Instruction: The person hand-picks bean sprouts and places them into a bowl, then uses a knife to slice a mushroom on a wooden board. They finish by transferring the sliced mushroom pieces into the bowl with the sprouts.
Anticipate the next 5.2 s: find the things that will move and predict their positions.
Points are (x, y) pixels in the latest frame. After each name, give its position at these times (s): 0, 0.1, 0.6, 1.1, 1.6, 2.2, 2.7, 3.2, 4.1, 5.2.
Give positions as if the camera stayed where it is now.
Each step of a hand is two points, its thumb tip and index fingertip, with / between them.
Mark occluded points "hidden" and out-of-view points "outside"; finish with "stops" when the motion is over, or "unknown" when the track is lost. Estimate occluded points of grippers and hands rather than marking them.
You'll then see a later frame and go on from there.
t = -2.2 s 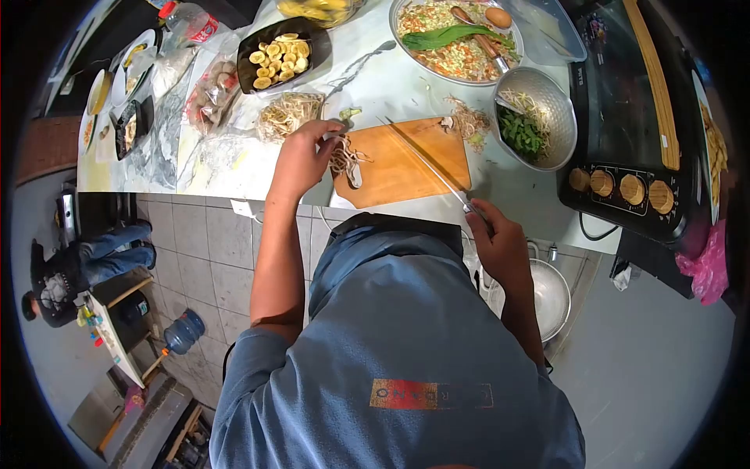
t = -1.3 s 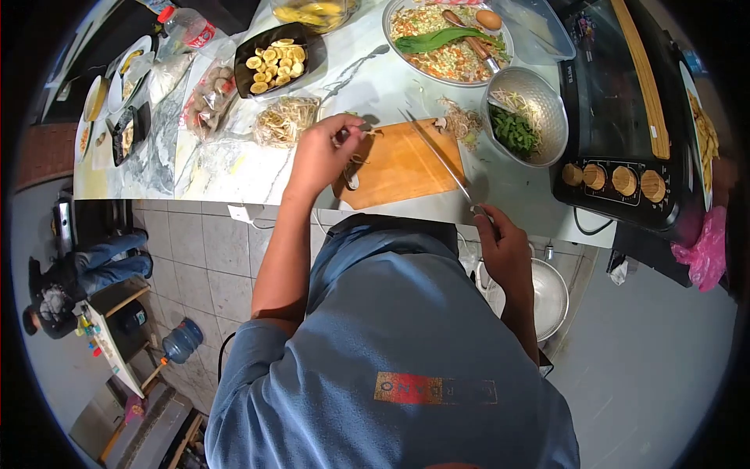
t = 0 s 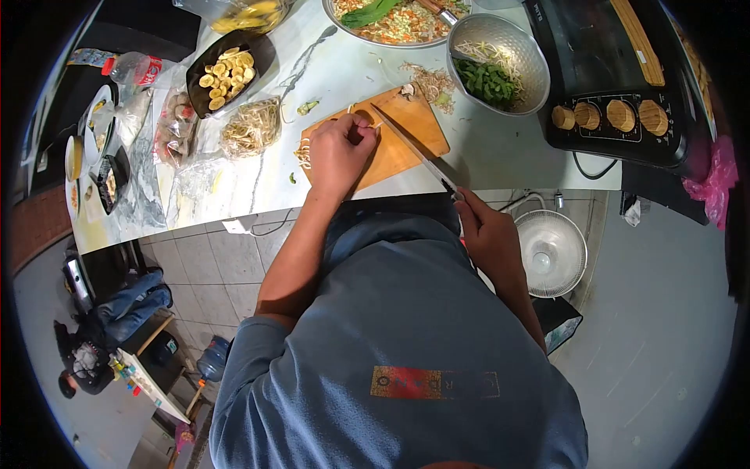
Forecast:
long kitchen knife: (422, 158) (421, 158) (476, 154) (510, 172) (509, 163) (493, 144) (452, 146) (442, 157) (479, 143) (479, 160)
pinch of bean sprouts: (370, 125) (370, 126) (387, 94) (493, 40) hidden hidden hidden hidden hidden hidden
left hand: (370, 131)/(362, 130) (370, 130)/(362, 129) (376, 104)/(366, 98) (496, 35)/(486, 28) (398, 49)/(385, 48) (354, 110)/(349, 103) (372, 127)/(364, 127) (381, 128)/(366, 129) (383, 125)/(374, 123) (372, 38)/(361, 30)
right hand: (457, 205)/(460, 196) (454, 207)/(457, 195) (499, 197)/(500, 182) (535, 218)/(535, 201) (540, 196)/(533, 181) (527, 174)/(520, 159) (493, 183)/(488, 172) (481, 192)/(476, 181) (503, 187)/(502, 175) (508, 196)/(503, 180)

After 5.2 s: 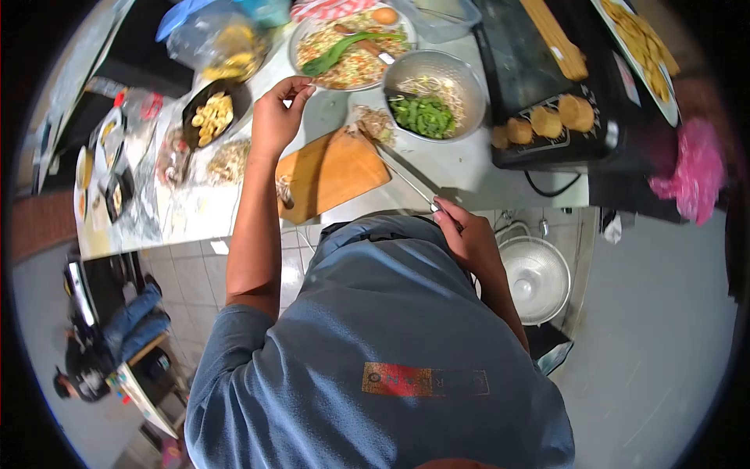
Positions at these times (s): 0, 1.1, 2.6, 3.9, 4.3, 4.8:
long kitchen knife: (410, 185) (355, 167) (381, 164) (361, 179) (361, 179) (415, 166)
pinch of bean sprouts: hidden hidden (316, 157) (315, 162) (315, 161) (327, 144)
left hand: (313, 88)/(307, 81) (265, 174)/(263, 169) (314, 170)/(312, 162) (317, 164)/(311, 162) (317, 165)/(311, 163) (322, 147)/(317, 145)
right hand: (438, 216)/(437, 202) (397, 193)/(395, 180) (417, 197)/(417, 184) (397, 206)/(400, 193) (394, 208)/(396, 195) (440, 206)/(444, 196)

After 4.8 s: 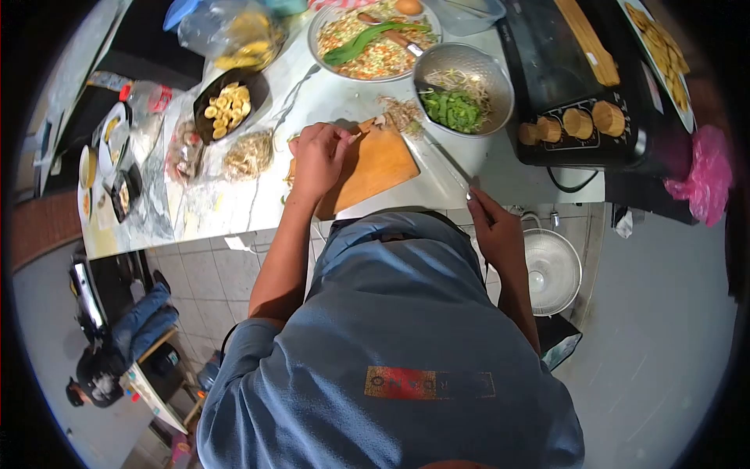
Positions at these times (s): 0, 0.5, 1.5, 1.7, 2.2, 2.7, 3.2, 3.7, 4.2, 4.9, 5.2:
long kitchen knife: (446, 161) (477, 192) (402, 172) (387, 169) (390, 176) (392, 181) (396, 182) (397, 182) (396, 183) (445, 178) (461, 193)
pinch of bean sprouts: (355, 136) (440, 74) hidden hidden hidden hidden hidden hidden hidden hidden hidden
pinch of bean sprouts: hidden hidden hidden hidden (311, 172) (318, 171) (342, 158) (345, 157) (345, 158) (371, 117) (434, 82)
left hand: (350, 139)/(344, 137) (436, 73)/(425, 72) (287, 155)/(281, 154) (301, 172)/(297, 166) (312, 178)/(306, 173) (318, 178)/(308, 173) (342, 167)/(331, 161) (347, 163)/(335, 159) (346, 165)/(337, 160) (365, 121)/(360, 118) (431, 84)/(424, 79)
right hand: (472, 202)/(475, 191) (497, 237)/(498, 224) (441, 191)/(437, 177) (430, 189)/(427, 176) (432, 199)/(431, 186) (430, 209)/(430, 194) (434, 213)/(435, 200) (431, 214)/(432, 203) (426, 213)/(430, 202) (472, 219)/(472, 207) (487, 236)/(486, 223)

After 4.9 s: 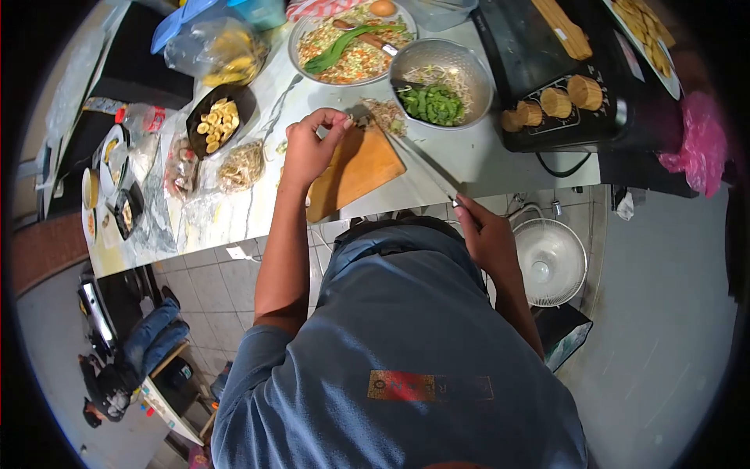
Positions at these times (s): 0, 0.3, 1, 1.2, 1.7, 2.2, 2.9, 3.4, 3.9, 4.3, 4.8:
long kitchen knife: (429, 172) (446, 185) (448, 177) (442, 175) (434, 178) (402, 171) (413, 166) (396, 168) (388, 176) (380, 178) (390, 176)
pinch of bean sprouts: (352, 120) (408, 79) hidden hidden hidden hidden hidden hidden hidden hidden hidden
left hand: (346, 124)/(341, 121) (405, 81)/(399, 77) (369, 73)/(368, 69) (360, 94)/(360, 82) (343, 105)/(335, 97) (332, 175)/(321, 168) (325, 146)/(325, 144) (327, 154)/(320, 155) stops
right hand: (458, 210)/(459, 199) (476, 226)/(475, 214) (479, 211)/(477, 200) (476, 205)/(473, 194) (466, 209)/(463, 198) (440, 198)/(438, 186) (447, 197)/(446, 184) (433, 199)/(433, 189) (426, 202)/(425, 194) (420, 206)/(420, 197) (422, 205)/(423, 191)

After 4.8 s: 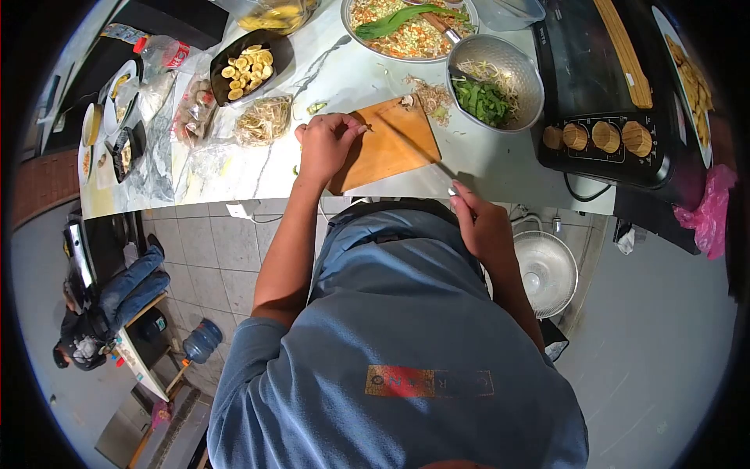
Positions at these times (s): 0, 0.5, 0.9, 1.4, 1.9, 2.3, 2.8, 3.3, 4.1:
long kitchen knife: (428, 163) (479, 157) (494, 183) (484, 174) (434, 157) (430, 150) (445, 154) (430, 160) (419, 168)
pinch of bean sprouts: (367, 128) (402, 100) (474, 71) hidden hidden hidden hidden hidden hidden
left hand: (363, 130)/(353, 128) (394, 99)/(386, 97) (468, 68)/(463, 55) (415, 63)/(418, 49) (313, 134)/(313, 124) (327, 146)/(318, 142) (369, 131)/(360, 127) (368, 130)/(359, 130) (368, 134)/(359, 134)
right hand: (455, 200)/(457, 185) (497, 202)/(500, 193) (511, 225)/(513, 212) (508, 211)/(507, 197) (473, 186)/(469, 170) (468, 181)/(465, 165) (477, 191)/(475, 176) (460, 200)/(460, 189) (446, 208)/(449, 196)

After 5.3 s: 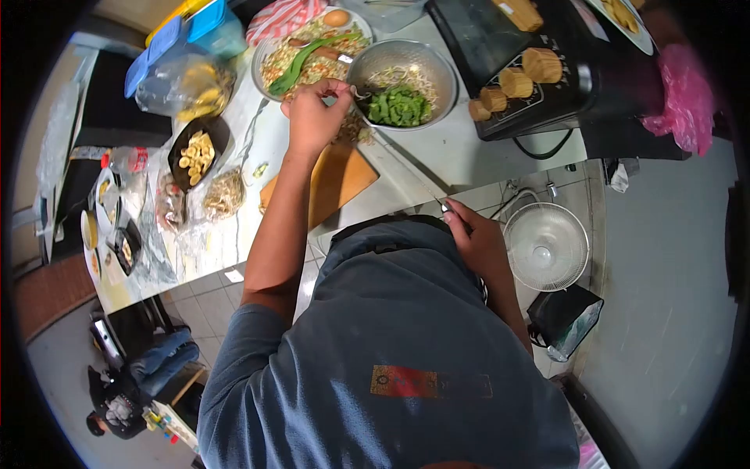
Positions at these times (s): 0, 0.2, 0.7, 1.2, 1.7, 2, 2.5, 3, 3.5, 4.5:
long kitchen knife: (416, 182) (425, 177) (395, 165) (355, 169) (344, 176) (344, 176) (356, 173) (358, 182) (351, 184) (394, 162)
pinch of bean sprouts: hidden hidden hidden hidden hidden (264, 200) (298, 177) (303, 173) (301, 172) (308, 151)
left hand: (353, 91)/(347, 92) (353, 79)/(344, 79) (283, 121)/(280, 125) (248, 197)/(247, 194) (260, 205)/(257, 204) (258, 202)/(258, 203) (291, 180)/(287, 176) (305, 178)/(295, 173) (302, 175)/(293, 174) (306, 159)/(301, 157)
right hand: (448, 214)/(450, 201) (456, 211)/(457, 199) (431, 188)/(429, 176) (395, 180)/(391, 168) (385, 186)/(381, 174) (386, 188)/(383, 175) (396, 193)/(397, 181) (398, 202)/(397, 190) (392, 204)/(393, 193) (422, 192)/(427, 178)

